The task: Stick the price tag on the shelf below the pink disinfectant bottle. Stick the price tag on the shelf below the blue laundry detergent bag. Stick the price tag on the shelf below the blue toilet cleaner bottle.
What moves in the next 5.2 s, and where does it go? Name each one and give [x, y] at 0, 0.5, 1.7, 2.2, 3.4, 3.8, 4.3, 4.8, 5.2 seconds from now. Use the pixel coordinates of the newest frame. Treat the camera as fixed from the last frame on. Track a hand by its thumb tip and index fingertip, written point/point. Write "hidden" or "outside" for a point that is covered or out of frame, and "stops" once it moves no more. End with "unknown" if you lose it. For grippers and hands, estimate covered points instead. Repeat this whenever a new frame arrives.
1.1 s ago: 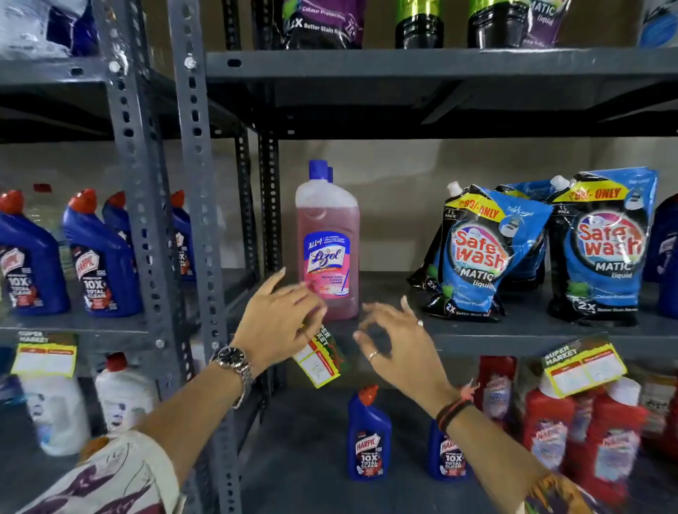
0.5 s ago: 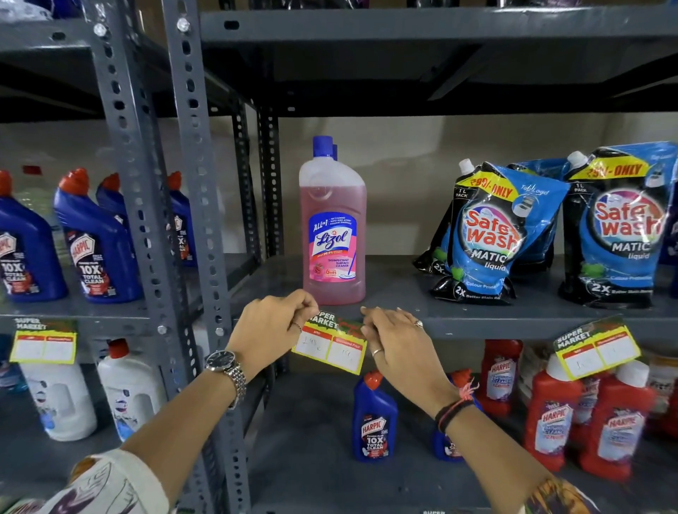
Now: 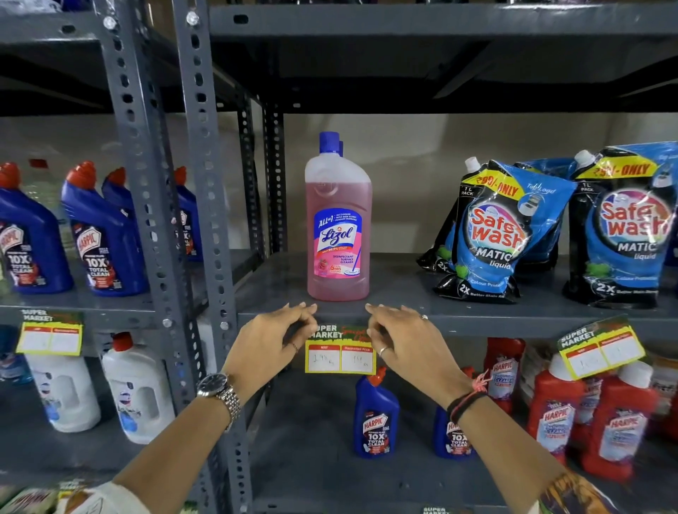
yellow supermarket price tag: [340, 350] [342, 338] [353, 339] stops
yellow supermarket price tag: [601, 348] [601, 348] [601, 348] [612, 349] [586, 362] [583, 347] [575, 345] [568, 343] [544, 344]
left hand: [313, 328]/[311, 326] [314, 322]/[312, 313] [359, 324]/[362, 306] [534, 337]/[521, 336] [558, 338]/[556, 337] [563, 324]/[558, 323] [573, 320]/[554, 314] [543, 329]/[549, 307] outside
right hand: [374, 332]/[374, 333] [374, 321]/[377, 326] [458, 307]/[462, 294] [614, 310]/[607, 306] [619, 336]/[622, 341] [619, 325]/[620, 326] [592, 318]/[608, 310] [627, 326]/[632, 311] outside

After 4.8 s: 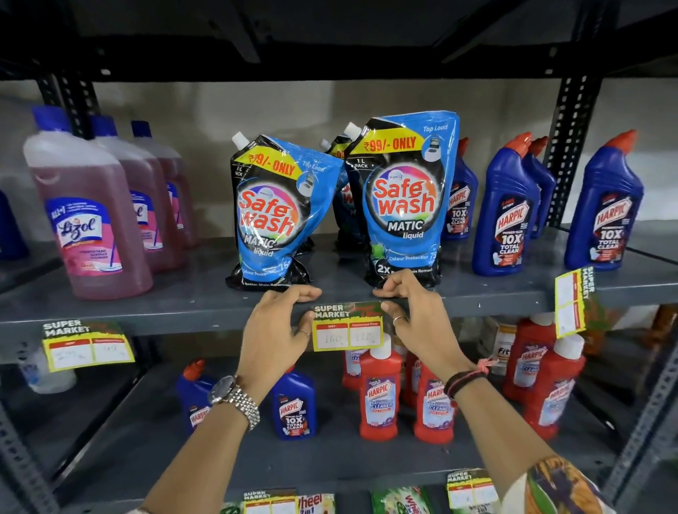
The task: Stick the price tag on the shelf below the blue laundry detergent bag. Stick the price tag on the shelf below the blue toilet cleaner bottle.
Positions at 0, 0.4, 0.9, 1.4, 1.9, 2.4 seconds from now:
yellow supermarket price tag: [347, 326] [327, 329] stops
yellow supermarket price tag: [573, 301] [576, 300] [579, 303] [587, 306] [581, 317] [584, 313]
left hand: [308, 316]/[316, 293] [430, 308]/[431, 296] [609, 271]/[595, 257] [581, 275]/[579, 277] [579, 293]/[569, 292] [577, 294]/[562, 286]
right hand: [393, 307]/[387, 293] [560, 299]/[567, 279] [609, 334]/[603, 325] [640, 297]/[641, 298] [623, 305]/[628, 301] [607, 294]/[631, 287]

